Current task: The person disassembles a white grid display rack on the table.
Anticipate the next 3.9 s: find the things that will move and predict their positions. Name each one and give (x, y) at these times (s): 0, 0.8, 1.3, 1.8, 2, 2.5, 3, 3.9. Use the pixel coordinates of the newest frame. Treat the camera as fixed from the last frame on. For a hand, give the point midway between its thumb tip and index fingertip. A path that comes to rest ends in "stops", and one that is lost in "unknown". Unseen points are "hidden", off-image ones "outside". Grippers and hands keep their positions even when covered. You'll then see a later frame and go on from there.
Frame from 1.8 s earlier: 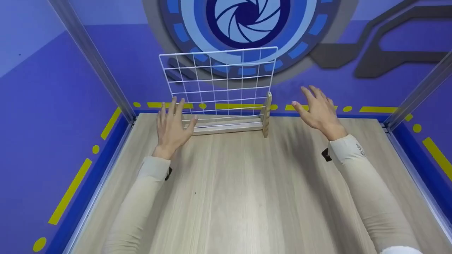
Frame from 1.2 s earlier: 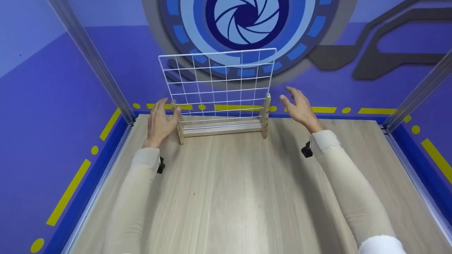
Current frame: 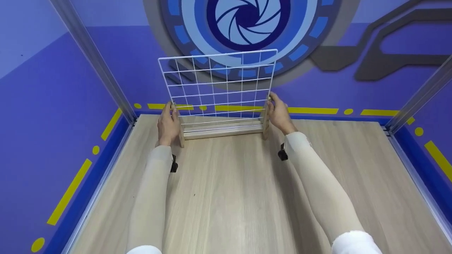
white wire grid panel: (221, 95) (220, 98) (219, 100) (219, 103) (219, 104) (217, 107) (215, 109) (212, 112)
wooden rack base: (223, 131) (223, 135) (223, 137) (223, 140) (223, 141) (222, 144) (220, 145) (218, 147)
left hand: (176, 108) (175, 113) (173, 118) (173, 123) (173, 126) (173, 134) (171, 139) (173, 148)
right hand: (269, 100) (269, 100) (269, 100) (268, 100) (268, 100) (266, 99) (261, 98) (254, 95)

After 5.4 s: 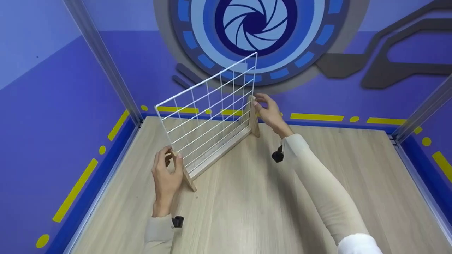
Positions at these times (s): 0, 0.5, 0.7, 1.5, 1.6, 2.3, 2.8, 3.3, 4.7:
right hand: (257, 102) (252, 107) (246, 110) (223, 119) (222, 120) (218, 120) (218, 119) (218, 120) (218, 111)

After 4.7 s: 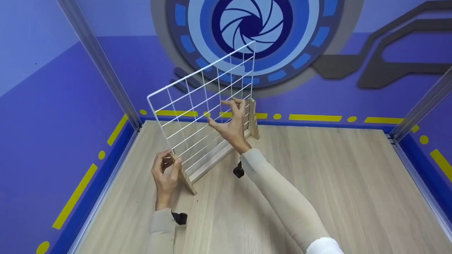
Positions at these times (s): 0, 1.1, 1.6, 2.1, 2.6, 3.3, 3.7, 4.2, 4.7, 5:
white wire grid panel: (213, 111) (211, 104) (210, 99) (209, 96) (209, 94) (207, 88) (206, 86) (205, 83) stops
right hand: (216, 113) (215, 106) (214, 102) (214, 98) (214, 96) (213, 91) (212, 89) (211, 86) stops

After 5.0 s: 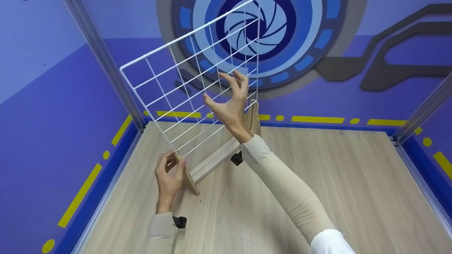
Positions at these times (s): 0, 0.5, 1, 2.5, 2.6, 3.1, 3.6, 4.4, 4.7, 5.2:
white wire grid panel: (208, 85) (214, 86) (222, 89) (244, 99) (245, 100) (248, 104) (256, 107) (270, 115) (277, 117) (286, 123)
right hand: (214, 87) (220, 89) (228, 92) (249, 103) (250, 104) (253, 108) (261, 111) (276, 117) (282, 119) (290, 123)

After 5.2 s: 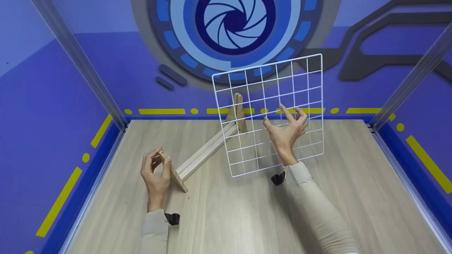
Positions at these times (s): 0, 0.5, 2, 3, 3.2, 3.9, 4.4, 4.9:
white wire grid panel: (270, 115) (278, 120) (298, 131) (301, 138) (301, 140) (301, 144) (302, 147) (302, 150)
right hand: (275, 115) (281, 118) (299, 127) (300, 133) (299, 134) (300, 139) (299, 143) (299, 146)

